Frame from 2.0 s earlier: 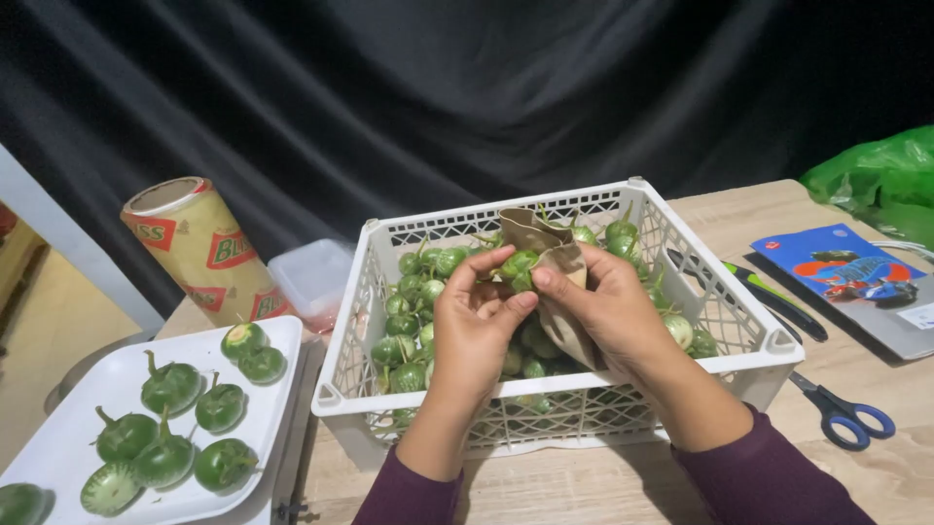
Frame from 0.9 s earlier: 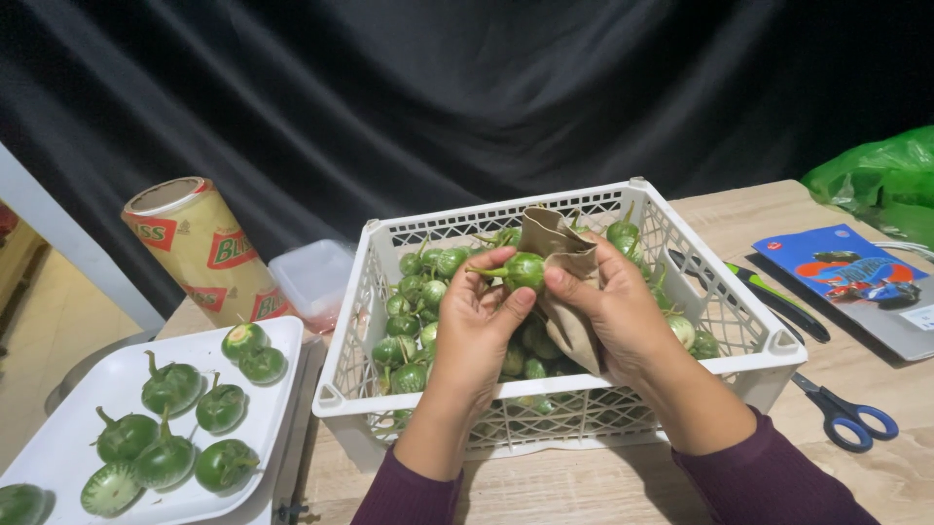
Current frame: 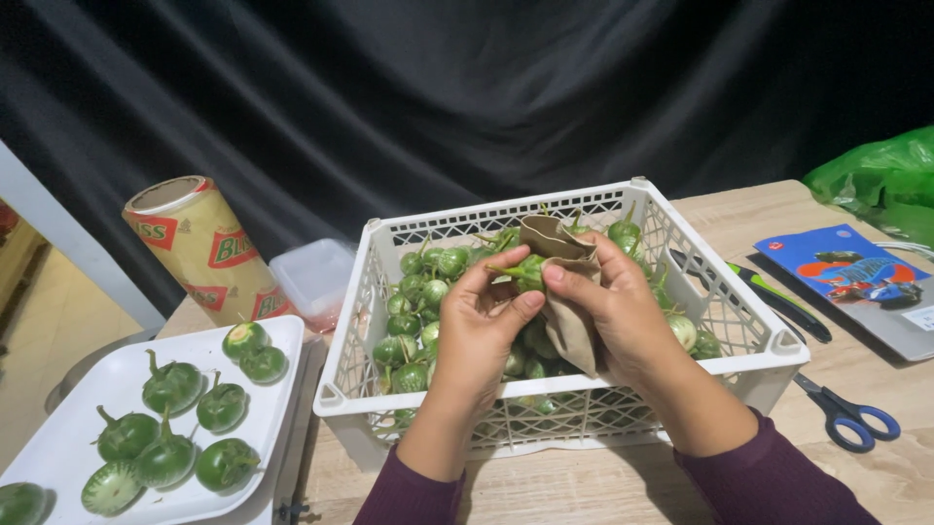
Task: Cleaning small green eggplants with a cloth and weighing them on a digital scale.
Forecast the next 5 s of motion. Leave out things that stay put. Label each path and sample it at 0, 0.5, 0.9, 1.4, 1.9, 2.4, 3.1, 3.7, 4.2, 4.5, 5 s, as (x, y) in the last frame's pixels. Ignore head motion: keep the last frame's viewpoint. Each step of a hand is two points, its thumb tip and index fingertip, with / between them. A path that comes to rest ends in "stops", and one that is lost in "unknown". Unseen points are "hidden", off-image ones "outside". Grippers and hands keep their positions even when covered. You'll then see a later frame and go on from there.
small light green eggplant: (531, 271) (527, 269) (524, 271) (519, 274) (512, 275) (522, 270) (527, 266) (520, 272) stops
left hand: (553, 296)/(525, 245) (531, 281)/(509, 242) (533, 278)/(515, 251) (543, 290)/(501, 259) (539, 285)/(497, 253) (535, 283)/(506, 245) (530, 274)/(518, 231) (549, 289)/(514, 242) (548, 286)/(512, 232) (536, 281)/(510, 237) (539, 282)/(518, 236)

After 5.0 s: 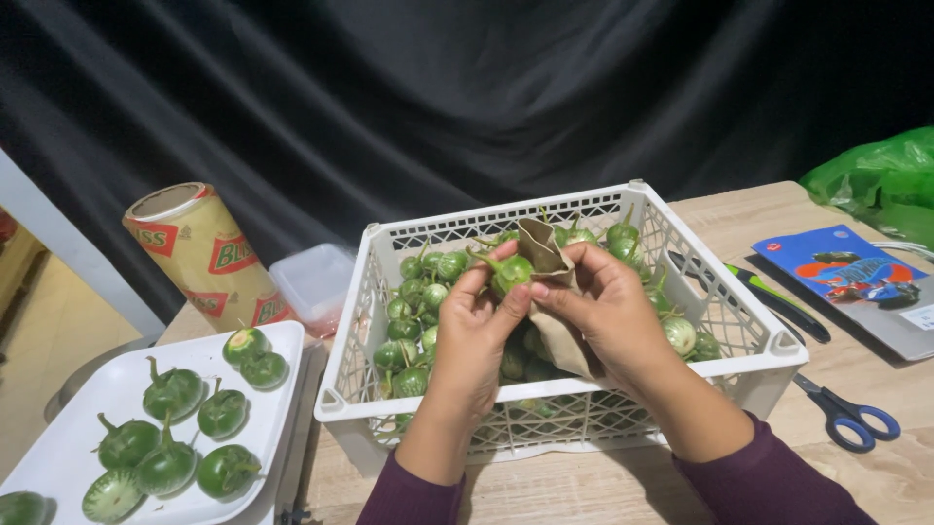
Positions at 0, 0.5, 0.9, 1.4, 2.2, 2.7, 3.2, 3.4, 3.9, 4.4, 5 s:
small light green eggplant: (514, 274) (520, 277) (524, 282) (531, 288) (519, 280) (527, 277) (520, 276) (520, 274) (526, 280) (524, 283) (525, 287)
left hand: (538, 285)/(517, 240) (549, 291)/(526, 241) (547, 298)/(520, 245) (555, 307)/(534, 252) (524, 268)/(520, 256) (527, 288)/(523, 241) (528, 289)/(495, 248) (528, 280)/(511, 252) (538, 293)/(522, 249) (541, 302)/(520, 249) (543, 304)/(521, 257)
right hand: (520, 286)/(538, 265) (527, 280)/(539, 264) (532, 279)/(548, 268) (539, 277)/(558, 268) (525, 284)/(548, 268) (540, 274)/(557, 265) (533, 282)/(553, 265) (528, 291)/(549, 274) (536, 279)/(551, 270) stops

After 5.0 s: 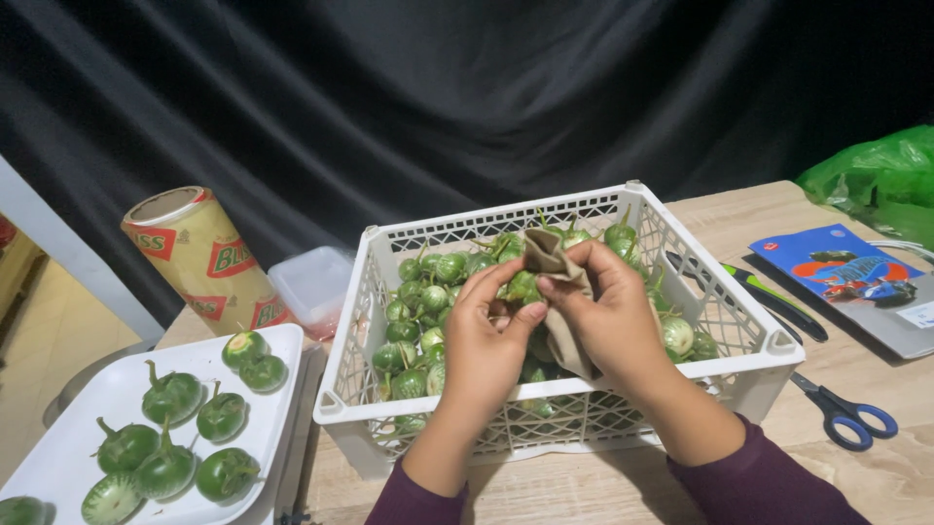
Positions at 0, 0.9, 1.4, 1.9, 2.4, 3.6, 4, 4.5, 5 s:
tan cleaning cloth: (560, 300) (566, 300) (558, 290) (576, 269) (573, 283) (693, 231) (617, 256) (539, 296) (572, 292)
small light green eggplant: (524, 289) (531, 287) (520, 297) (437, 279) hidden (252, 426) stops
small green eggplant: hidden hidden hidden hidden hidden (542, 354) (534, 359) (536, 332) (538, 304)
left hand: (542, 306)/(520, 259) (538, 297)/(522, 252) (548, 296)/(522, 264) (455, 282)/(445, 240) (243, 370)/(277, 349) (547, 355)/(547, 341) (553, 380)/(534, 339) (507, 306)/(505, 294) (540, 302)/(528, 281)
right hand: (539, 284)/(551, 270) (543, 271)/(551, 261) (570, 285)/(556, 259) (581, 253)/(578, 243) (577, 254)/(580, 242) (739, 180)/(746, 172) (634, 216)/(645, 222) (528, 321)/(527, 286) (567, 268)/(560, 270)

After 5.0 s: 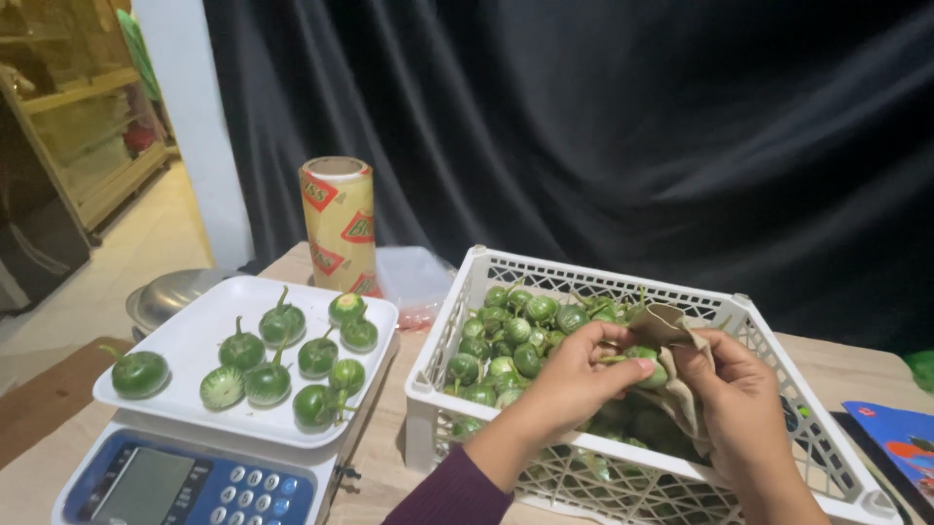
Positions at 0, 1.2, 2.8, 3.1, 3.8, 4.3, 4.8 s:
tan cleaning cloth: (677, 367) (680, 349) (683, 364) (679, 373) (833, 367) (704, 381) (697, 417)
small green eggplant: (644, 366) (651, 356) (628, 341) (627, 339) (635, 341) (654, 357) (643, 350)
left hand: (650, 364)/(637, 343) (648, 372)/(638, 338) (611, 325)/(626, 339) (610, 322)/(623, 339) (620, 327)/(620, 340) (649, 364)/(643, 337) (645, 359)/(638, 335)
right hand: (680, 345)/(670, 344) (687, 339)/(672, 334) (659, 396)/(692, 323) (683, 385)/(713, 374) outside/(932, 335) (688, 340)/(684, 347) (658, 367)/(668, 353)

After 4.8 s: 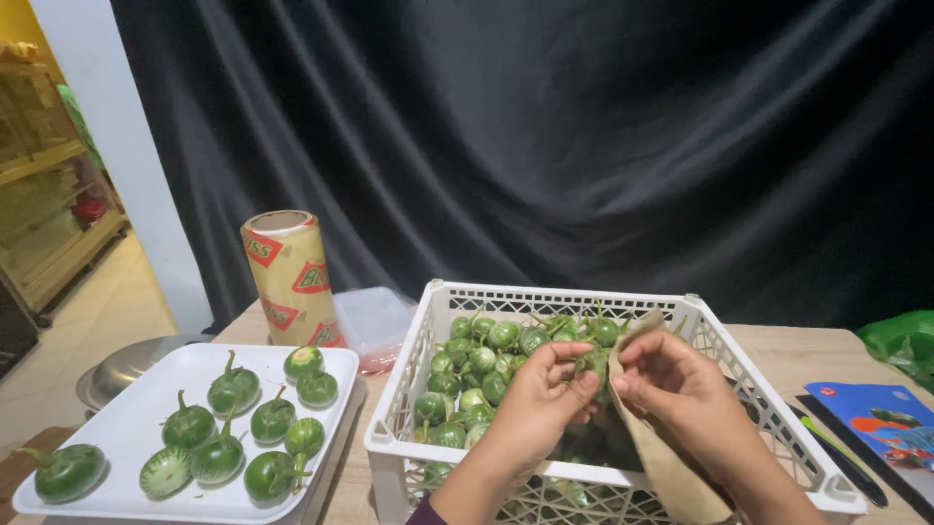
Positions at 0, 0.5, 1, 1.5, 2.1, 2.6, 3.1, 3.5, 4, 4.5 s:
tan cleaning cloth: (654, 430) (649, 432) (646, 435) (647, 422) (633, 401) (625, 411) stops
left hand: (597, 377)/(589, 353) (599, 382)/(592, 353) (595, 384)/(593, 358) (599, 382)/(594, 364) (593, 380)/(589, 358) (590, 380)/(581, 358) (588, 374)/(583, 356) (602, 381)/(594, 356) (600, 398)/(599, 366) (598, 369)/(593, 369)
right hand: (611, 384)/(619, 368) (620, 369)/(637, 376) (614, 373)/(627, 371) (629, 352)/(639, 365) (623, 365)/(613, 346) (609, 376)/(602, 350) (610, 378)/(611, 355) (623, 364)/(632, 362) (614, 370)/(622, 365) (620, 372)/(637, 363)

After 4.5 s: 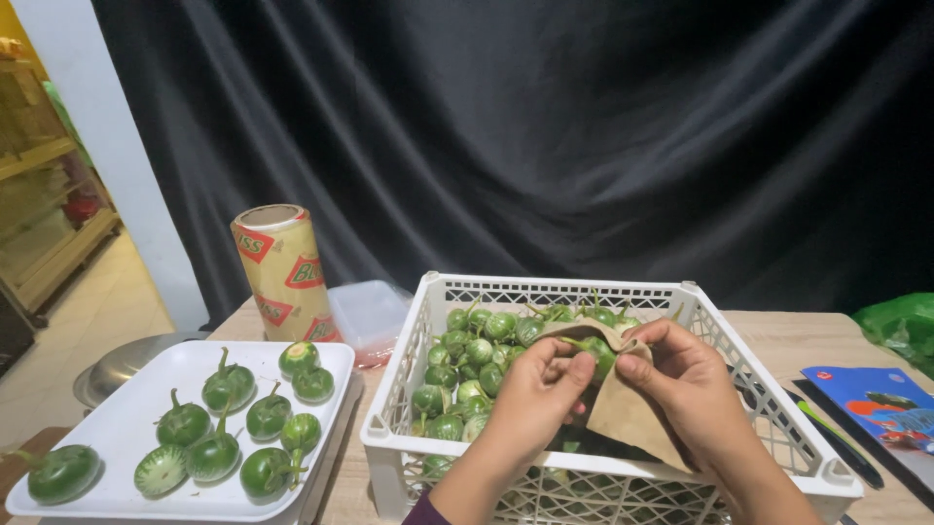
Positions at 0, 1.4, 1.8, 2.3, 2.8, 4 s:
small green eggplant: (594, 357) (603, 365) (592, 358) (596, 367) (604, 375) (599, 366)
left hand: (594, 359)/(590, 359) (600, 385)/(599, 349) (601, 367)/(592, 356) (620, 392)/(584, 355) (618, 399)/(591, 358) (615, 388)/(597, 355)

